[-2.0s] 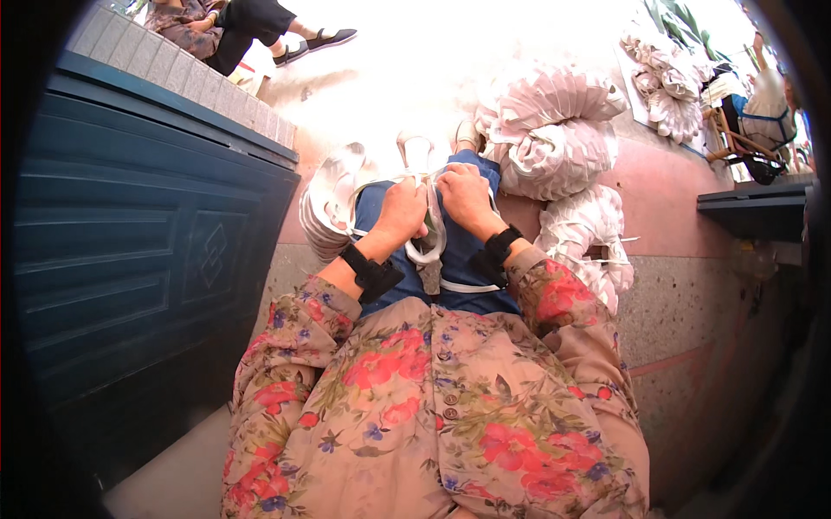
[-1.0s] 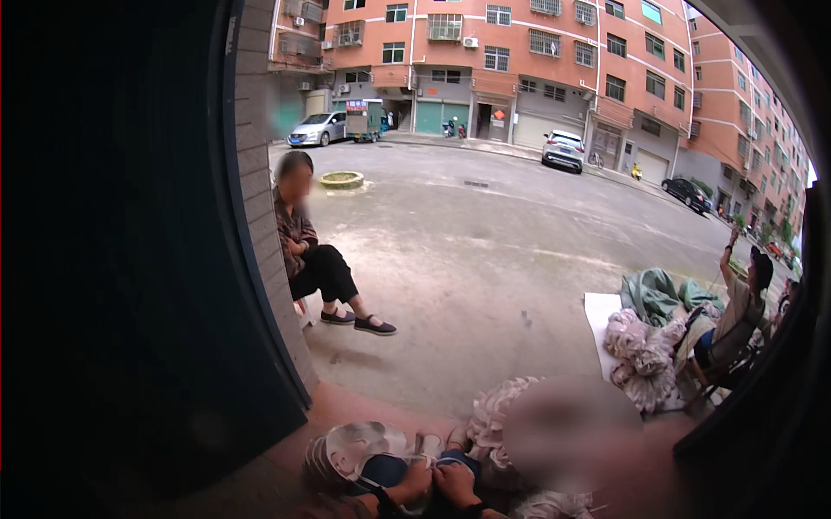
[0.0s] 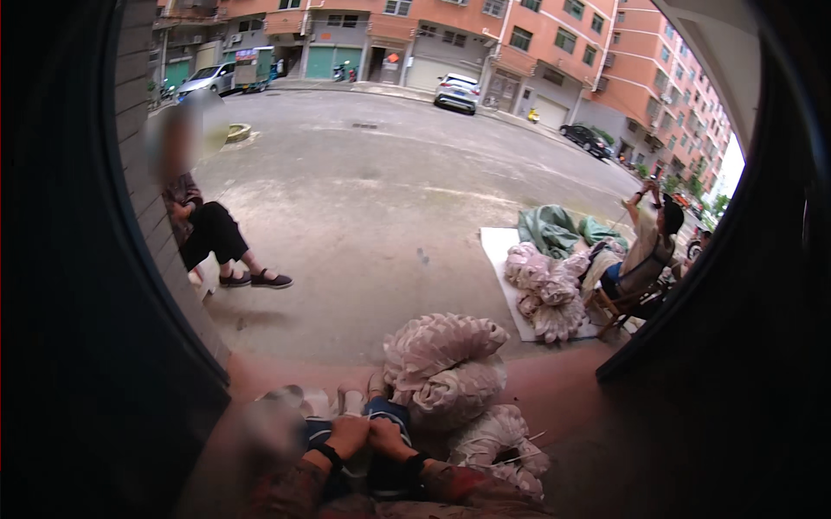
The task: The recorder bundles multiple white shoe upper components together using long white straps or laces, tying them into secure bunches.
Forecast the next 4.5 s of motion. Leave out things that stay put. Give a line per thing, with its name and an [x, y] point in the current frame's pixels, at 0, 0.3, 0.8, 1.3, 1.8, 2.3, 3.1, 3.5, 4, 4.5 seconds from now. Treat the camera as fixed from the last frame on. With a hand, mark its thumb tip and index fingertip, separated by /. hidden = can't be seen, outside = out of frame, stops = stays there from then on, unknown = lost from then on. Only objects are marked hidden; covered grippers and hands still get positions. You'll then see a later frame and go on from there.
white shoe upper: [352, 415] [358, 432] stops
white shoelace: hidden hidden [384, 424] [477, 433] [366, 424] [357, 419] [366, 425] [366, 437] [405, 435] [409, 435]
left hand: [363, 428]/[361, 428] [352, 443]/[343, 444] [358, 398]/[349, 401] [346, 396]/[337, 401] [336, 418]/[337, 424] [340, 403]/[335, 404] [351, 410]/[346, 411] [354, 422]/[353, 419] [350, 420]/[347, 414] [349, 404]/[353, 400]
right hand: [366, 431]/[367, 428] [369, 433]/[365, 421] [372, 435]/[368, 437] [641, 395]/[640, 391] [381, 416]/[381, 415] [363, 409]/[366, 405] [373, 423]/[375, 428] [364, 442]/[368, 444] stops

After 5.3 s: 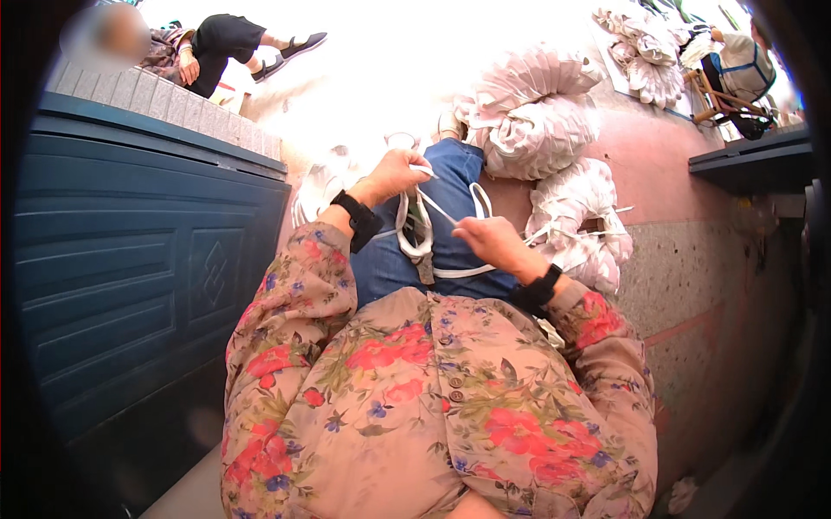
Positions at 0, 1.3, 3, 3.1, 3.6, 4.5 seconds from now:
white shoelace: [439, 209] [398, 169] hidden hidden [523, 89] [424, 178]
left hand: [427, 177]/[428, 177] [387, 175]/[385, 184] [414, 156]/[411, 171] [419, 157]/[417, 153] [336, 142]/[348, 140] [391, 191]/[394, 195]
right hand: [458, 233]/[466, 232] [415, 180]/[408, 169] unknown

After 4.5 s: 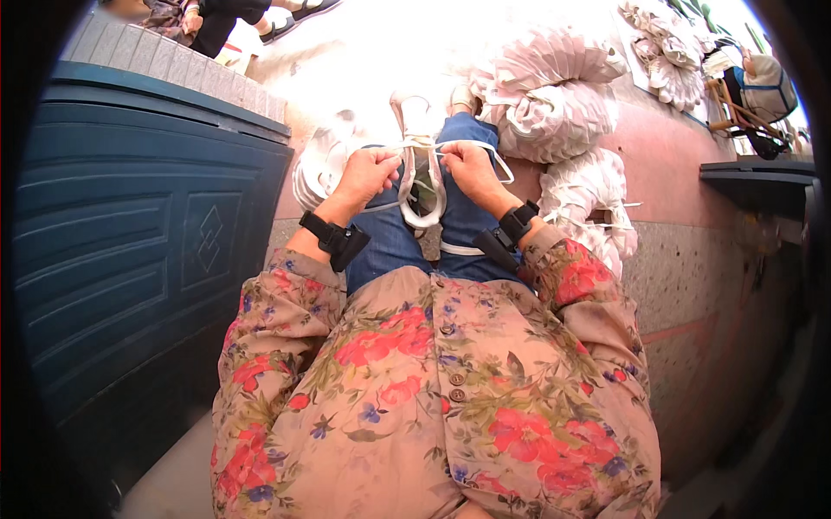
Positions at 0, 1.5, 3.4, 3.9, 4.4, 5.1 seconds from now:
white shoelace: [435, 148] [419, 142] hidden [429, 145] [398, 146] [552, 155]
left hand: [399, 159]/[401, 164] [415, 157]/[406, 164] [443, 127]/[444, 128] [393, 149]/[397, 129] [382, 152]/[388, 141] [409, 146]/[410, 141]

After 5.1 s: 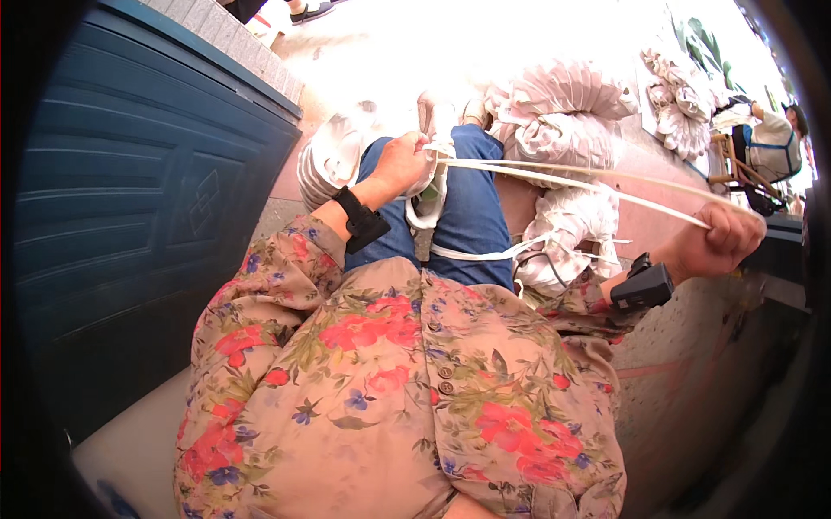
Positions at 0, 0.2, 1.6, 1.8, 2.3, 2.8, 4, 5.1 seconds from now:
white shoelace: [558, 174] [559, 179] [367, 137] [360, 140] [432, 154] [464, 165] [474, 166] [472, 168]
left hand: [422, 146]/[422, 142] [430, 136]/[431, 133] [185, 89]/[197, 86] [170, 102]/[181, 96] [392, 145]/[398, 143] [422, 171]/[425, 168] [435, 159]/[436, 158] [432, 176]/[429, 176]
right hand: [760, 242]/[746, 253] [749, 244]/[748, 253] [419, 171]/[414, 173] [418, 170]/[422, 161] [433, 186]/[436, 175] [441, 189]/[436, 194] [454, 192]/[445, 192] [456, 194]/[446, 189]

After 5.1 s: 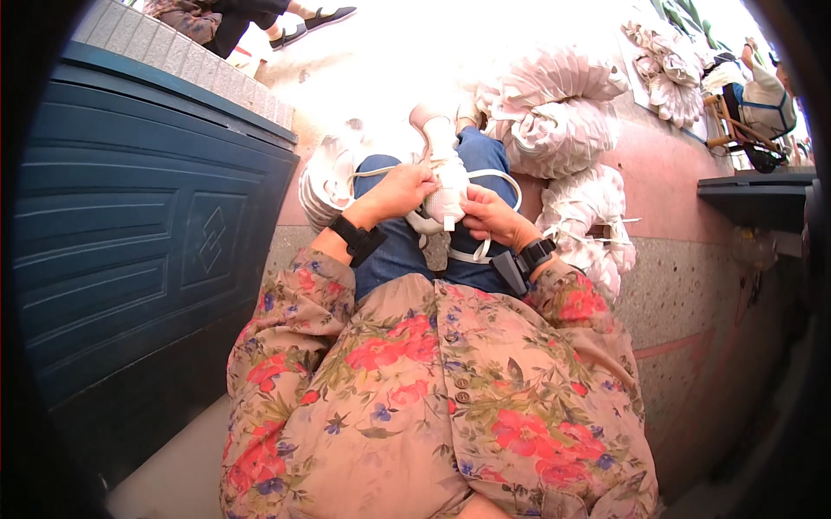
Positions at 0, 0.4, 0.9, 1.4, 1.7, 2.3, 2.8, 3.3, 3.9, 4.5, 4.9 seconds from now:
white shoelace: [474, 173] [477, 174] [474, 165] [488, 185] [478, 175] [480, 180] [477, 184] [442, 174] [439, 183] [434, 181] [436, 175]
right hand: [461, 201]/[450, 197] [456, 203]/[448, 200] [452, 195]/[446, 194] [465, 214]/[459, 209] [452, 204]/[445, 204] [451, 204]/[445, 204] [450, 208]/[443, 207] [451, 185]/[454, 173] [443, 189]/[443, 186] [441, 185]/[440, 181] [443, 178]/[439, 170]

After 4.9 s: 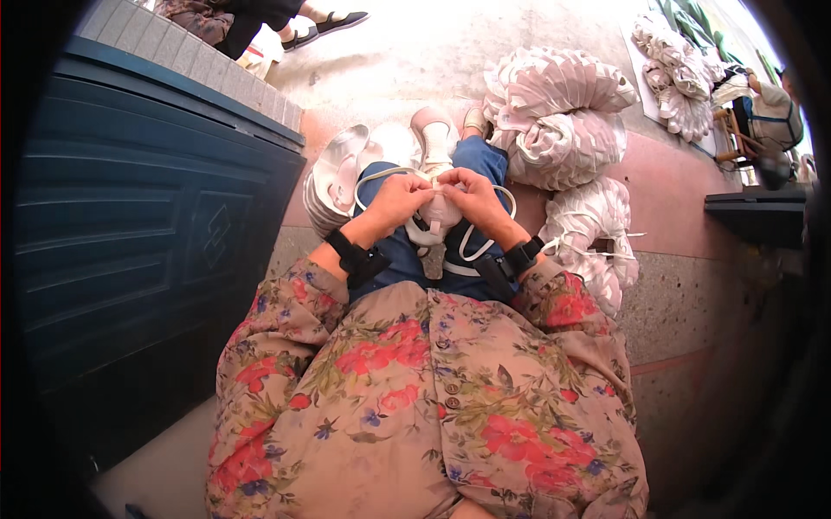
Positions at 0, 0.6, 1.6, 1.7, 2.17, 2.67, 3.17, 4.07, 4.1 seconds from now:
white shoelace: [436, 186] [456, 187] [436, 184] [436, 185] [438, 184] [435, 184] [430, 185] [430, 193] [430, 193]
left hand: [433, 192]/[434, 195] [435, 189]/[435, 181] [432, 227]/[442, 216] [432, 227]/[442, 215] [435, 225]/[442, 214] [433, 226]/[441, 217] [437, 227]/[442, 219] [419, 186]/[421, 193] [420, 186]/[421, 193]
right hand: [443, 189]/[440, 180] [471, 187]/[470, 184] [459, 188]/[453, 194] [459, 188]/[454, 192] [460, 199]/[450, 188] [448, 199]/[450, 198] [440, 193]/[438, 187] stops

